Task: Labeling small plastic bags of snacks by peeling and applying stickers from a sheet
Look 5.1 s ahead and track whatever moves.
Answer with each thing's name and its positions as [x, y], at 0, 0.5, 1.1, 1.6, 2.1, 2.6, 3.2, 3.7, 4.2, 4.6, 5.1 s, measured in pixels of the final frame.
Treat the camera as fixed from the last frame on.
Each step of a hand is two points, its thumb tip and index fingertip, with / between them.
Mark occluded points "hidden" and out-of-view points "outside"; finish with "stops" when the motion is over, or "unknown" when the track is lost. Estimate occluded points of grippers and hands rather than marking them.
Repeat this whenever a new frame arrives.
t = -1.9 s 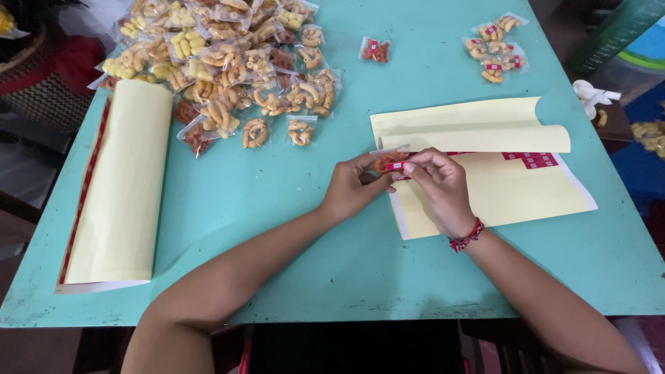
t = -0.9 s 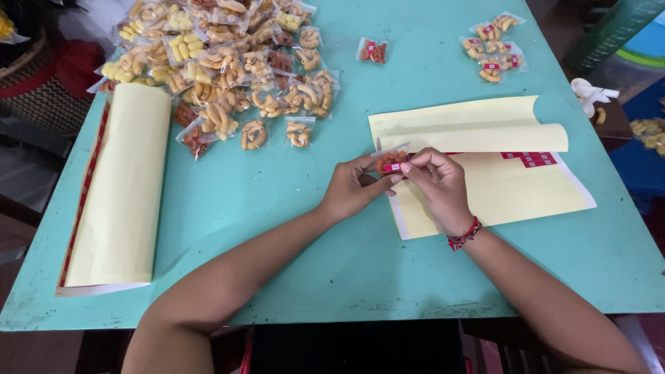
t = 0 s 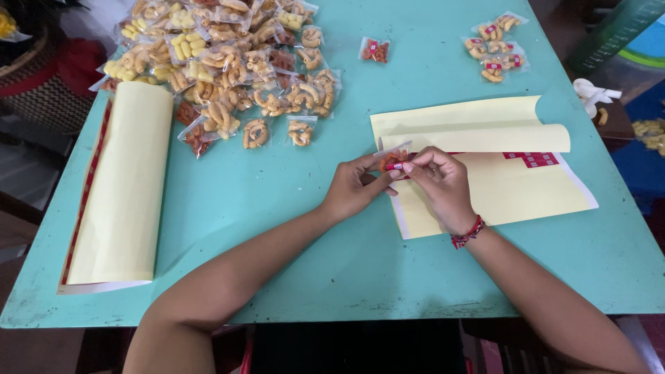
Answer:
small clear bag of red-orange snacks: [391, 159] [390, 159] [390, 165] [393, 165] [393, 168] [393, 169] [394, 169] [405, 179] [400, 183] stops
small red label sticker: [396, 166] [397, 166] [398, 171] [400, 172] [401, 174] [402, 174] [403, 174] [402, 178] [400, 182] stops
left hand: [399, 173]/[399, 151] [396, 170]/[397, 153] [392, 173]/[396, 153] [386, 172]/[398, 150] [398, 175]/[397, 157] [396, 175]/[395, 157] [393, 175]/[395, 158] [396, 180]/[393, 180] [398, 180]/[393, 202] [399, 180]/[393, 208] [395, 178]/[392, 207]
right hand: [401, 165]/[404, 168] [398, 169]/[402, 168] [399, 172]/[405, 173] [401, 173]/[406, 173] [401, 172]/[406, 173] [402, 171]/[408, 172] [410, 168]/[420, 165] [393, 179]/[386, 192] [403, 180]/[380, 192] [408, 177]/[378, 175] [402, 179]/[372, 177]

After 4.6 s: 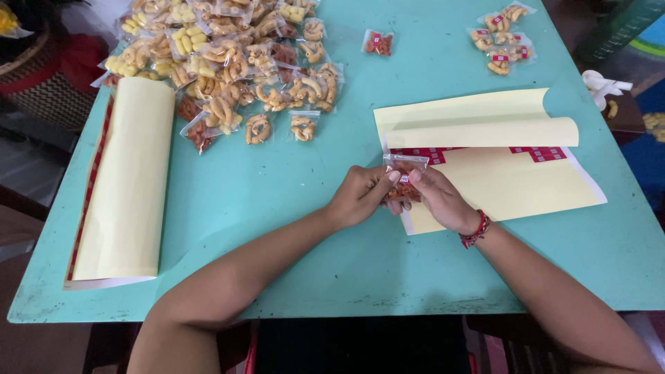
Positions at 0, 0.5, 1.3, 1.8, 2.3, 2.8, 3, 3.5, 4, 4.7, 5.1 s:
left hand: [403, 173]/[397, 202] [399, 171]/[396, 201] [403, 172]/[385, 196] [401, 173]/[388, 197] [399, 172]/[388, 200] [389, 162]/[388, 186] [401, 179]/[386, 181] [396, 175]/[400, 182] [406, 182]/[400, 153] [404, 186]/[399, 173] [407, 187]/[401, 173]
right hand: [412, 170]/[382, 169] [407, 173]/[376, 171] [405, 172]/[385, 185] [399, 177]/[382, 187] [407, 175]/[380, 183] [412, 172]/[385, 167] [410, 175]/[394, 169] [412, 176]/[396, 177] [412, 172]/[404, 170] [405, 178]/[403, 177] [414, 172]/[405, 182]

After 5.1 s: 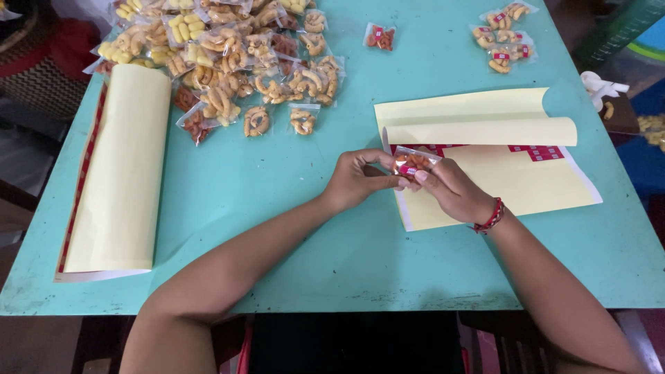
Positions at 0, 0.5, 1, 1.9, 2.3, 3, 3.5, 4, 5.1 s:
small clear bag of red-orange snacks: [412, 166] [410, 163] [411, 168] [418, 41] [408, 34] stops
small red label sticker: [408, 171] [407, 169] [407, 169] [416, 39] [410, 30] stops
left hand: [409, 183]/[403, 169] [406, 175]/[401, 164] [402, 177]/[399, 171] [393, 181]/[400, 159] [394, 199]/[408, 164] [394, 190]/[395, 155] stops
right hand: [417, 168]/[407, 179] [412, 170]/[405, 173] [418, 171]/[408, 180] [419, 42]/[422, 39] [425, 31]/[430, 19] [447, 166]/[439, 166] stops

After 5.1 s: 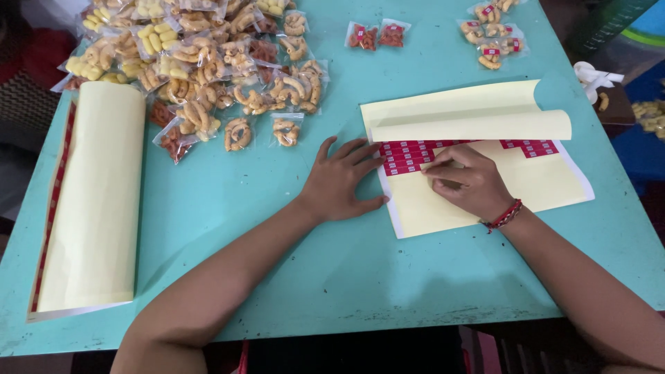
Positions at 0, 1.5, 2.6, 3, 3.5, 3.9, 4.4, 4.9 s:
small clear bag of tan curly snacks: [286, 130] [286, 130] [286, 130] [286, 130] [286, 130] [286, 130] [317, 135] [359, 142]
small red label sticker: hidden [409, 167] [408, 196] [409, 194] [403, 186] [403, 189] [404, 187] [412, 180]
left hand: [384, 198]/[382, 163] [386, 200]/[383, 164] [395, 184]/[397, 196] [398, 192]/[393, 197] [392, 185]/[385, 187] [395, 188]/[386, 189] [323, 143]/[291, 124] [356, 149]/[355, 138]
right hand: [436, 172]/[426, 173] [424, 166]/[423, 162] [424, 193]/[430, 197] [425, 192]/[431, 198] [421, 185]/[417, 180] [420, 187]/[415, 184] [417, 186]/[414, 187] [425, 180]/[423, 178]

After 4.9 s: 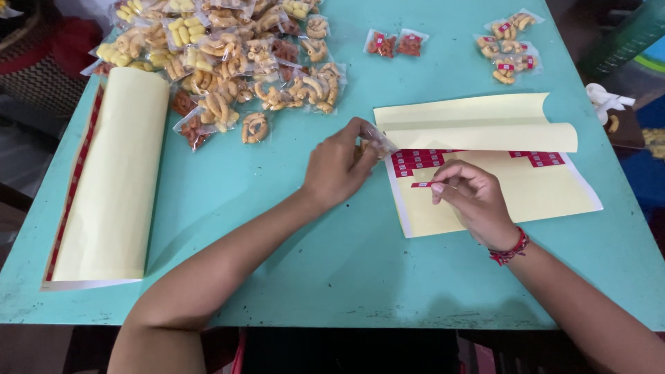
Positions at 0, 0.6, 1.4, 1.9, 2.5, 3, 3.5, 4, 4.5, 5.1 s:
small clear bag of tan curly snacks: [374, 143] [377, 148] [379, 153] [381, 154] [382, 157] [385, 158] stops
small red label sticker: [422, 185] [397, 149] [394, 165] [393, 170] [398, 161] [391, 162] stops
left hand: [371, 150]/[370, 140] [380, 156]/[384, 137] [382, 162]/[387, 144] [383, 163]/[388, 152] [387, 181]/[390, 147] [388, 182]/[391, 149] [390, 184]/[392, 151] [392, 181]/[399, 149] [394, 181]/[399, 153] [389, 165]/[400, 150]
right hand: [435, 185]/[434, 184] [409, 152]/[412, 147] [405, 164]/[407, 162] [403, 168]/[404, 167] [411, 160]/[410, 159] [403, 161]/[404, 160] [397, 163]/[400, 163] stops

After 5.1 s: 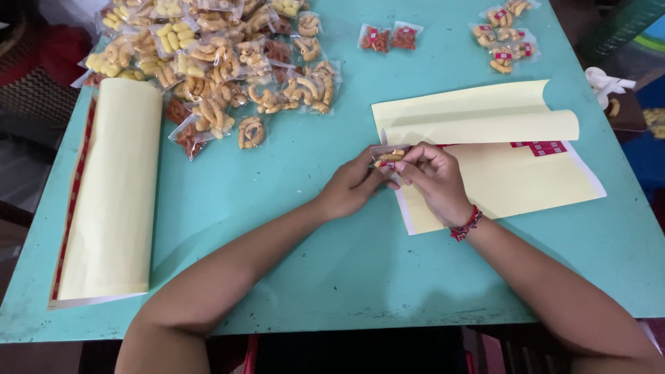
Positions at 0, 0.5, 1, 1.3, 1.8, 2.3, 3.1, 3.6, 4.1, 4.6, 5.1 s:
small clear bag of tan curly snacks: [390, 161] [390, 161] [393, 161] [393, 163] [389, 166] [395, 170] [398, 172] [398, 173] [400, 175] [398, 173] [394, 168]
small red label sticker: [390, 166] [390, 166] [390, 169] [391, 171] [390, 175] [392, 180] [394, 181] [396, 181] [398, 181] [399, 180] [396, 174]
left hand: [390, 167]/[400, 150] [392, 168]/[402, 148] [388, 174]/[401, 138] [385, 177]/[397, 136] [388, 170]/[408, 144] [390, 186]/[395, 169] [384, 186]/[404, 157] [385, 188]/[407, 158] [385, 190]/[406, 161] [386, 188]/[408, 158] [380, 182]/[398, 152]
right hand: [396, 165]/[400, 165] [396, 164]/[400, 165] [400, 166]/[405, 166] [401, 166]/[406, 166] [396, 173]/[401, 174] [396, 175]/[409, 175] [401, 172]/[407, 177] [400, 176]/[408, 179] [401, 176]/[415, 181] [398, 180]/[412, 181] [394, 178]/[411, 177]

